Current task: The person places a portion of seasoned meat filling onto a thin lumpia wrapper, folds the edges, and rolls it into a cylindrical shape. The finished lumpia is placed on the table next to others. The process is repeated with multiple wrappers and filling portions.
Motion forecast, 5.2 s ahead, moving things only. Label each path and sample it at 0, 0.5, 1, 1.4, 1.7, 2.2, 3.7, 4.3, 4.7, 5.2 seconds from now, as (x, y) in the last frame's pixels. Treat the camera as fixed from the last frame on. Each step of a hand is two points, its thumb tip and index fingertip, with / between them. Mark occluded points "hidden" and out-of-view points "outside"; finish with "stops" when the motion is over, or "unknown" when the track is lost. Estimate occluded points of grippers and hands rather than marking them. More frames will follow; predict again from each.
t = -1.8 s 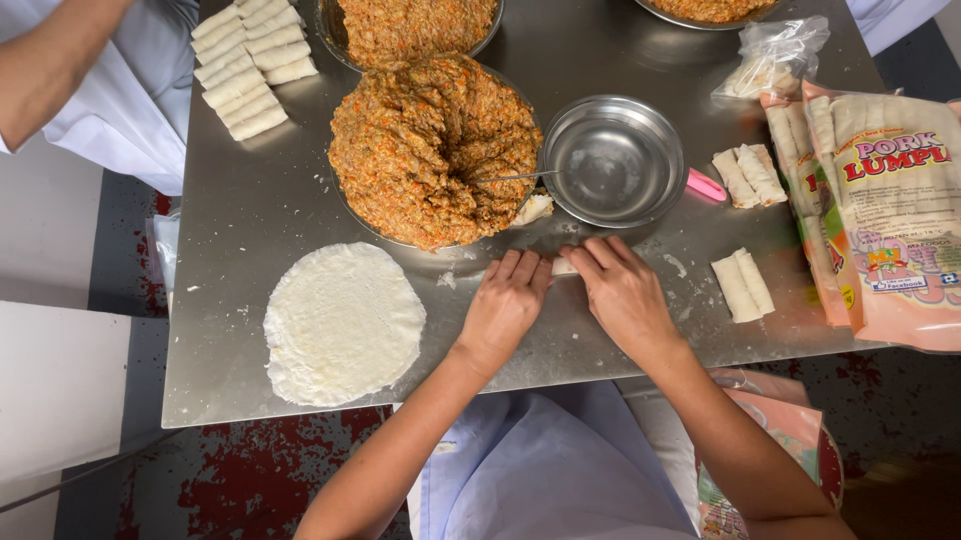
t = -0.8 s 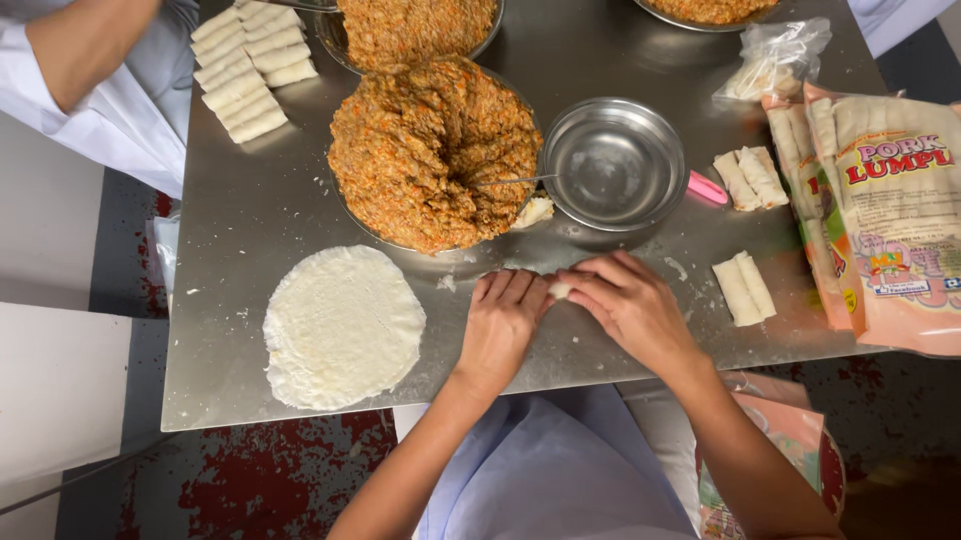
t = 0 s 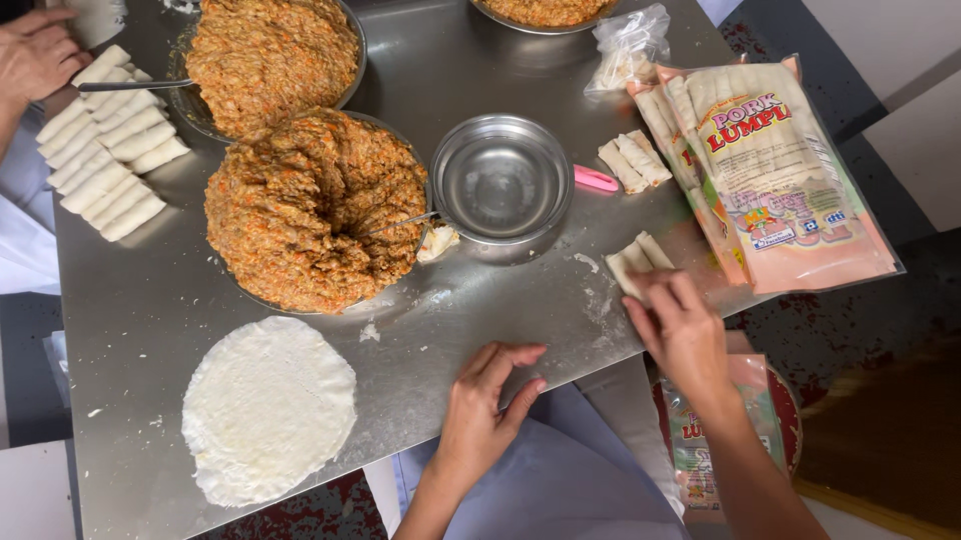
round white lumpia wrapper stack: (269, 409) (278, 396) (283, 392) (461, 456) (440, 387) (446, 376) (276, 423) stops
thin single lumpia wrapper: hidden hidden hidden hidden hidden hidden (518, 332) (470, 326) (465, 345) (449, 388)
left hand: (544, 381)/(538, 351) (274, 389)/(249, 376) (216, 374)/(209, 372) (411, 399)/(413, 373) (379, 372)/(358, 336) (395, 431)/(348, 392) (253, 426)/(231, 406) (422, 356)/(414, 350) (463, 431)/(448, 409) (418, 375)/(429, 346)
right hand: (628, 301)/(629, 277) (638, 310)/(626, 289) (592, 338)/(587, 318) (483, 410)/(459, 345) (514, 322)/(504, 303) (471, 404)/(465, 381) (527, 303)/(526, 266) (517, 314)/(502, 283) (527, 369)/(514, 351) (471, 404)/(467, 365)

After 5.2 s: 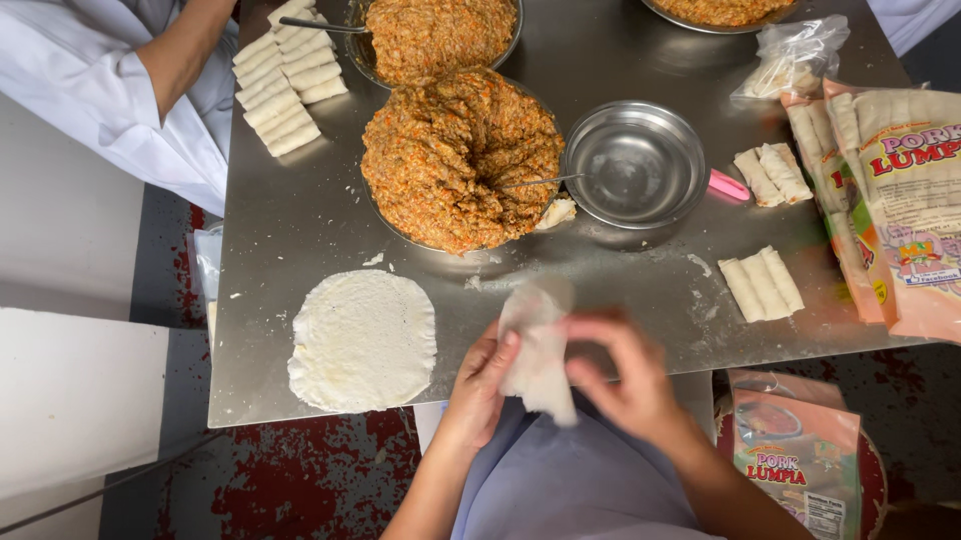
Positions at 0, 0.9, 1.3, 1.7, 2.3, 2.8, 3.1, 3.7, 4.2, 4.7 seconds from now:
thin single lumpia wrapper: (538, 348) (581, 339) (563, 323) (560, 323) (573, 325) (556, 328) (561, 321) stops
metal fork: (539, 181) (539, 181) (539, 181) (539, 181) (539, 181) (539, 181) (539, 181) (585, 123) (558, 179) (565, 191)
left hand: (510, 328)/(521, 307) (541, 337)/(533, 315) (546, 383)/(560, 364) (567, 410)/(556, 381) (507, 322)/(503, 296) (498, 331)/(494, 302) (502, 333)/(490, 296) (499, 332)/(485, 303) stops
right hand: (564, 364)/(568, 327) (617, 298)/(613, 282) (626, 334)/(613, 325) (628, 326)/(623, 288) (522, 320)/(517, 263) (550, 316)/(555, 250) (601, 236)/(612, 193) (653, 125)/(651, 128) (571, 181)/(586, 173) (575, 195)/(590, 191)

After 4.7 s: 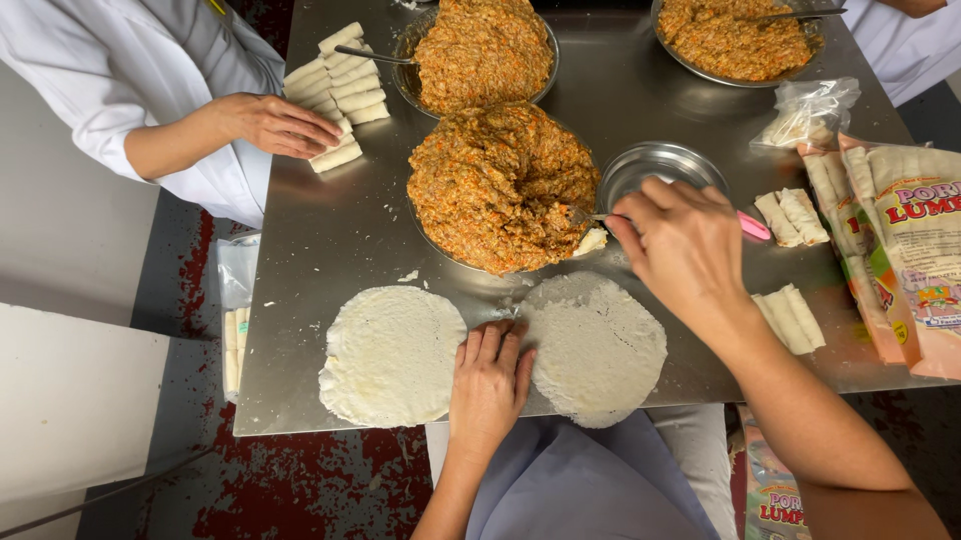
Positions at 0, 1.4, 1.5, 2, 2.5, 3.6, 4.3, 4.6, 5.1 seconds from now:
thin single lumpia wrapper: (593, 348) (593, 348) (593, 348) (593, 348) (593, 348) (593, 348) (593, 348) (584, 339) (586, 316)
metal fork: (607, 218) (621, 352) (618, 345) (658, 372) (631, 369) (632, 344) (629, 347) (627, 253) (596, 211)
portion of orange meat filling: (572, 216) (593, 368) (592, 363) (586, 358) (585, 357) (589, 364) (588, 365) (586, 364) hidden
left hand: (531, 352)/(517, 325) (577, 416)/(583, 401) (577, 415)/(583, 402) (575, 413)/(582, 400) (575, 414)/(581, 399) (573, 412)/(581, 400) (577, 409)/(580, 393) (583, 410)/(576, 403) (563, 329)/(559, 316)
right hand: (611, 222)/(626, 219) (646, 359)/(654, 354) (640, 352)/(649, 348) (676, 379)/(687, 379) (656, 376)/(680, 379) (643, 355)/(661, 345) (650, 352)/(660, 339) (673, 274)/(664, 260) (612, 268)/(605, 242)

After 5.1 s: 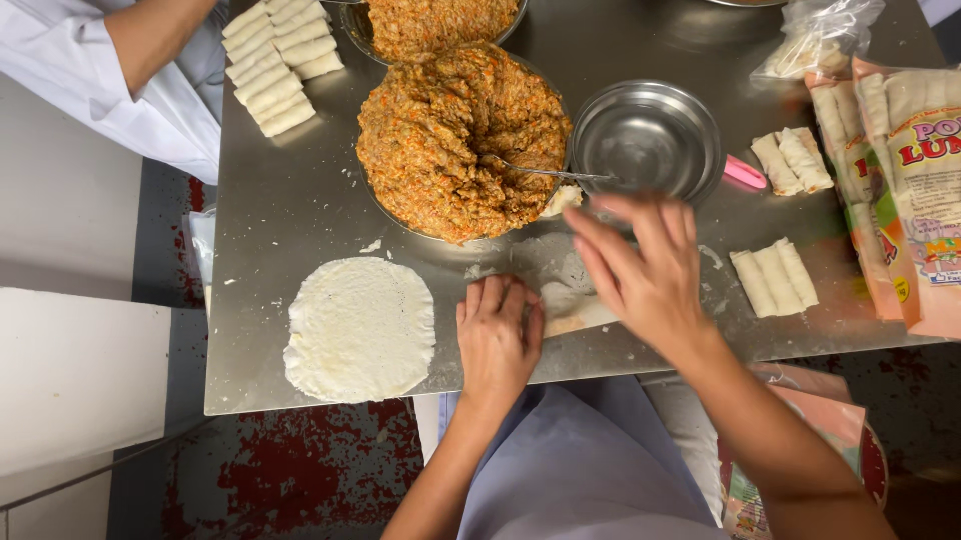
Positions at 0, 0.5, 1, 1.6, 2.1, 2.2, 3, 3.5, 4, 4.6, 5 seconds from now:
thin single lumpia wrapper: (562, 293) (564, 308) (561, 311) (567, 307) (557, 298) (556, 297) (556, 297) (558, 292) (559, 287) (558, 269) (555, 257)
left hand: (537, 307)/(531, 295) (558, 360)/(546, 335) (551, 345)/(545, 325) (507, 354)/(504, 338) (550, 361)/(560, 333) (555, 359)/(555, 332) (551, 319)/(548, 310) (527, 318)/(545, 295) (536, 307)/(539, 285) (536, 292)/(541, 261) (524, 284)/(534, 249)
right hand: (584, 244)/(574, 217) (570, 363)/(566, 333) (570, 351)/(575, 325) (635, 340)/(623, 311) (580, 339)/(590, 299) (582, 331)/(579, 310) (574, 318)/(571, 299) (590, 309)/(574, 293) (576, 302)/(573, 285) (583, 270)/(564, 249) (572, 267)/(567, 249)

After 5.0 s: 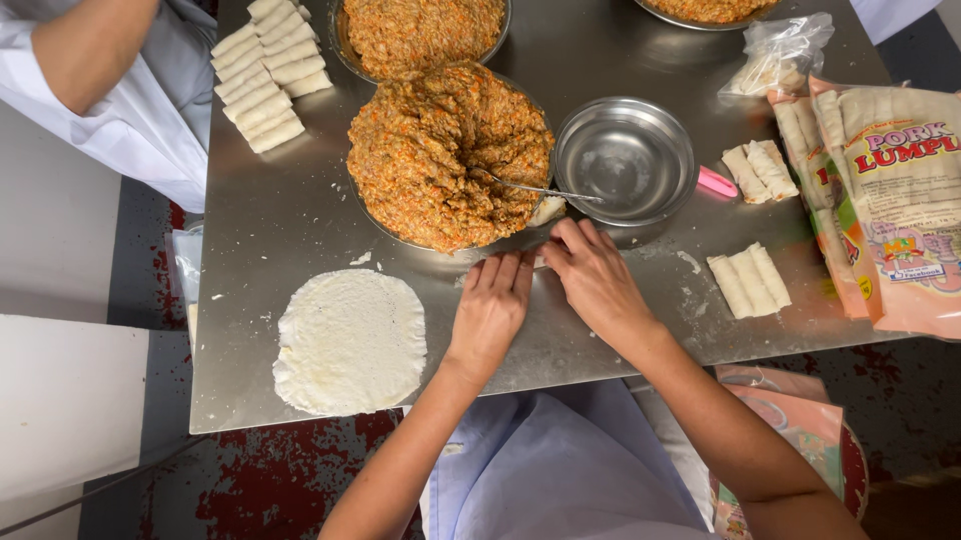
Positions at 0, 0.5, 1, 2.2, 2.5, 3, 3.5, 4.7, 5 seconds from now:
round white lumpia wrapper stack: (350, 342) (350, 342) (350, 342) (365, 329) (512, 424) (529, 328) (525, 327) (548, 346) (553, 338)
thin single lumpia wrapper: (539, 258) (564, 308) (733, 281) (714, 298) stops
left hand: (510, 286)/(519, 251) (534, 324)/(552, 281) (653, 364)/(665, 334) (357, 318)/(340, 309) (494, 391)/(477, 354) (460, 354)/(446, 329) (504, 388)/(488, 378) (524, 392)/(525, 384) (492, 338)/(479, 337)
right hand: (555, 267)/(550, 250) (572, 319)/(577, 310) (717, 318)/(731, 287) (494, 363)/(492, 308) (516, 368)/(515, 343) (525, 413)/(501, 350) (507, 390)/(502, 349) (618, 332)/(606, 321) (618, 301)/(620, 293)

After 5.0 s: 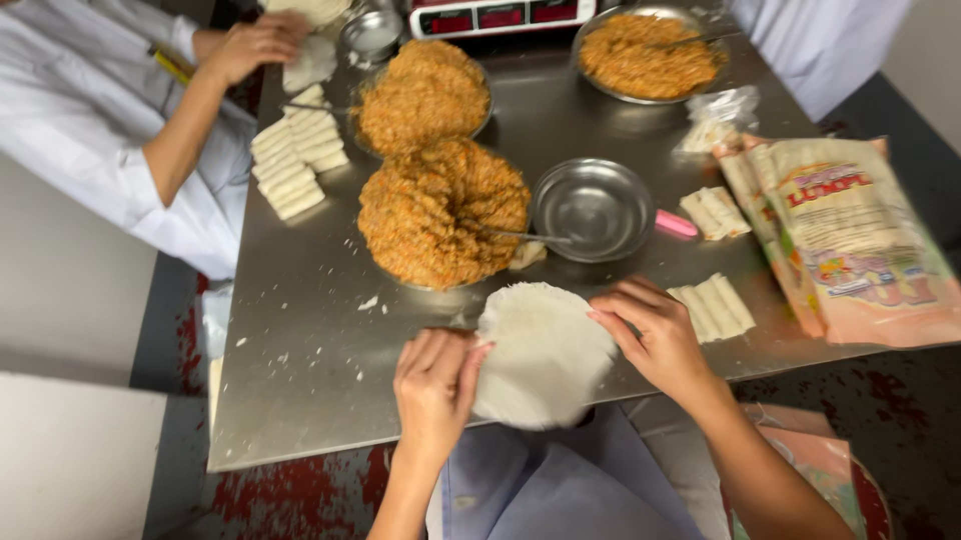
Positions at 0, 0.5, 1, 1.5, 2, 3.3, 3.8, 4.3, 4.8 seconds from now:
left hand: (484, 354)/(472, 352) (515, 392)/(514, 384) (509, 398)/(512, 385) (490, 425)/(518, 395) (508, 406)/(516, 387) (397, 473)/(393, 446) (505, 349)/(502, 323) (494, 344)/(487, 326) (492, 348)/(484, 324)
right hand: (596, 316)/(597, 309) (612, 339)/(598, 329) (624, 319)/(613, 301) (574, 372)/(566, 357) (574, 377)/(566, 358) (590, 265)/(600, 233) (521, 342)/(521, 285) (549, 314)/(551, 278) (540, 238)/(532, 226)

